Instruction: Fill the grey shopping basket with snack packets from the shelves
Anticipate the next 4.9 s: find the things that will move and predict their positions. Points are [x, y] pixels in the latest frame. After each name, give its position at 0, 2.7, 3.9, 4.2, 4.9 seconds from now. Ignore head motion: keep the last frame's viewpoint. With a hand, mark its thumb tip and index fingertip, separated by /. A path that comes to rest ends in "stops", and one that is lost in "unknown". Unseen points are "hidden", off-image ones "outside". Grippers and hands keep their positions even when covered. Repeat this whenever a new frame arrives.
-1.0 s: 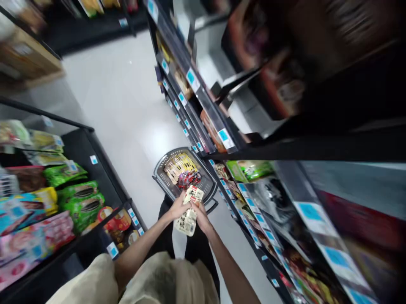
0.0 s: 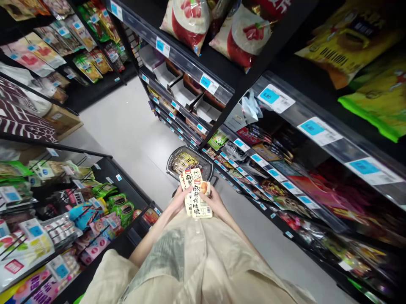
left hand: [194, 186]/[192, 181] [185, 179]/[186, 174] [190, 189]/[186, 174] [194, 189]/[182, 169] [208, 208]/[210, 193]
right hand: [199, 193]/[201, 185] [191, 189]/[200, 179] [185, 204]/[194, 182] [184, 200]/[196, 179] unknown

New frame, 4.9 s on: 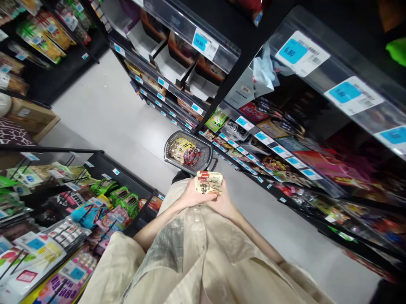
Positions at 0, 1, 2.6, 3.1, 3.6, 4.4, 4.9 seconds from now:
stack of cream snack packets: [209, 183] [232, 194] [255, 172] [246, 169] [239, 163] [223, 149] [213, 141]
cream cardboard snack display box: hidden hidden [210, 135] [212, 134] [210, 138] [204, 142] [208, 142]
left hand: [217, 198]/[216, 182] [232, 214]/[226, 194] [209, 150]/[204, 142] [214, 139]/[207, 131] [211, 144]/[203, 139] [202, 148]/[195, 145] [203, 149]/[200, 144]

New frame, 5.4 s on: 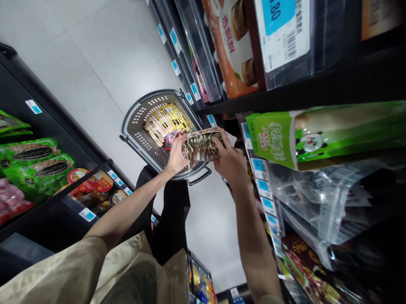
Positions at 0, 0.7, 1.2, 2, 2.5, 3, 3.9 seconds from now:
cream cardboard snack display box: [209, 145] [205, 144] [207, 143] [226, 138] [231, 134] stops
right hand: [216, 157]/[213, 138] [214, 146]/[216, 139] [208, 155]/[220, 136] [215, 185]/[219, 175] [191, 192]/[192, 185] [180, 161]/[182, 158] [184, 146]/[188, 147]

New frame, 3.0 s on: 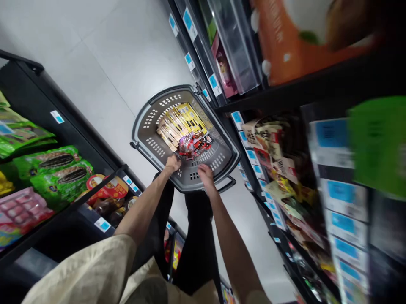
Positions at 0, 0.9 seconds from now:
right hand: [197, 168]/[199, 165] [201, 150]/[204, 150]

